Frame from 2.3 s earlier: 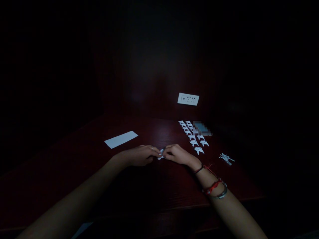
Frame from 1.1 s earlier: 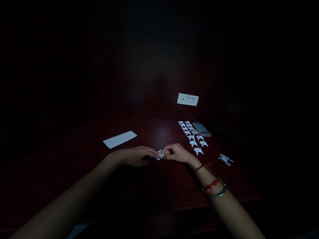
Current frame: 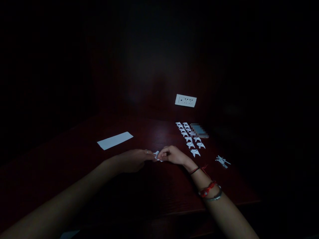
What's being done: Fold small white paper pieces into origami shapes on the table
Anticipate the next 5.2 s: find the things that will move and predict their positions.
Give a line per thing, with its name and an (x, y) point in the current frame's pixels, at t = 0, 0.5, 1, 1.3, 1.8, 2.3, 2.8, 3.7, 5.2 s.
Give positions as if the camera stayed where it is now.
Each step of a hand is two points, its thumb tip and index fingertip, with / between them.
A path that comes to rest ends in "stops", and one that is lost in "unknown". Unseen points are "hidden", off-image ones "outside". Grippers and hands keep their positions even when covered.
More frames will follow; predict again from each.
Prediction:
right hand: (161, 160)/(157, 159) (166, 161)/(158, 163) (167, 162)/(160, 164) (166, 162)/(158, 163) (167, 161)/(159, 162) (168, 160)/(161, 161) (168, 161)/(159, 163) (167, 159)/(161, 155) (162, 156)/(162, 156)

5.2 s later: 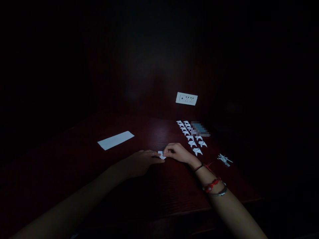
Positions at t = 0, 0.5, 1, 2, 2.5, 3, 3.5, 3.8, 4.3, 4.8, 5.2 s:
right hand: (165, 155)/(164, 156) (166, 155)/(164, 156) (168, 157)/(165, 158) (172, 159)/(165, 160) (170, 152)/(164, 151) (163, 152)/(159, 146) (165, 153)/(160, 153) (165, 154)/(161, 156) (166, 155)/(162, 157) (169, 156)/(162, 156) (167, 155)/(160, 155)

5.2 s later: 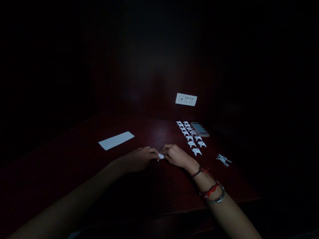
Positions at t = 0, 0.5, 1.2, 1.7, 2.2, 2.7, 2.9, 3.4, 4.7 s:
small white folded origami piece: (161, 156) (161, 156) (163, 156) (163, 156) (161, 154) (160, 152) (160, 152) hidden (155, 152)
left hand: (148, 159)/(162, 160) (148, 160)/(162, 161) (147, 160)/(160, 161) (147, 161)/(161, 162) (156, 150)/(160, 148) (158, 150)/(158, 152) (158, 151)/(158, 152) (158, 151)/(158, 151) (145, 143)/(144, 145)
right hand: (165, 155)/(159, 155) (167, 155)/(162, 156) (171, 155)/(164, 155) (171, 151)/(166, 150) (164, 153)/(164, 152) (164, 151)/(162, 151) (162, 152)/(161, 152) (162, 152)/(162, 152) (158, 152)/(164, 139)

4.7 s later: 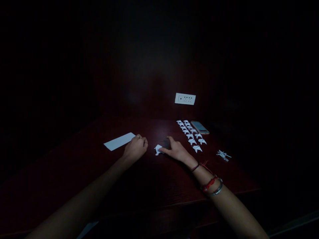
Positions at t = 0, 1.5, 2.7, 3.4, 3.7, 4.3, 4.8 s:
small white folded origami piece: (158, 150) (209, 146) hidden (207, 148) stops
white rectangular paper sheet: (120, 141) (120, 141) (120, 141) (125, 139) (124, 144) (129, 150) (135, 150)
left hand: (148, 142)/(147, 145) (190, 147)/(193, 144) (188, 147)/(190, 145) (128, 143)/(125, 136) (122, 142)/(125, 135) (127, 147)/(127, 142) (133, 148)/(134, 144)
right hand: (161, 150)/(166, 137) (215, 150)/(209, 137) unknown

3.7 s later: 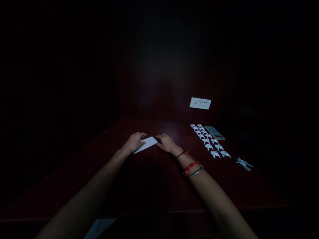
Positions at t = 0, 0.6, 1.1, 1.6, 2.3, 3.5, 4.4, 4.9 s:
white rectangular paper sheet: (146, 144) (150, 150) (155, 150) (159, 150) (183, 151) (189, 156) (189, 160) (189, 161)
left hand: (144, 142)/(146, 136) (150, 147)/(149, 143) (155, 149)/(155, 144) (157, 149)/(160, 145) (168, 147)/(170, 146) (177, 157)/(182, 155) (176, 158)/(181, 154) (177, 158)/(181, 149)
right hand: (157, 144)/(156, 137) (158, 146)/(157, 140) (165, 148)/(164, 145) (167, 147)/(166, 144) (195, 153)/(192, 150) (189, 149)/(186, 147) (191, 155)/(184, 154) (190, 157)/(183, 155)

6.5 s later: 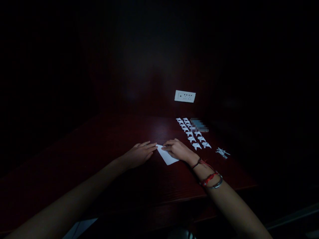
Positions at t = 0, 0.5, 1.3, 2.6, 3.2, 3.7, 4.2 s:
white rectangular paper sheet: (168, 155) (168, 155) (168, 155) (168, 155) (168, 154) (166, 154) (160, 144)
right hand: (167, 151)/(162, 151) (167, 151)/(162, 151) (169, 151)/(162, 150) (170, 150)/(169, 150) (166, 149)/(165, 147) (161, 145)/(161, 144) (177, 136)/(176, 137)

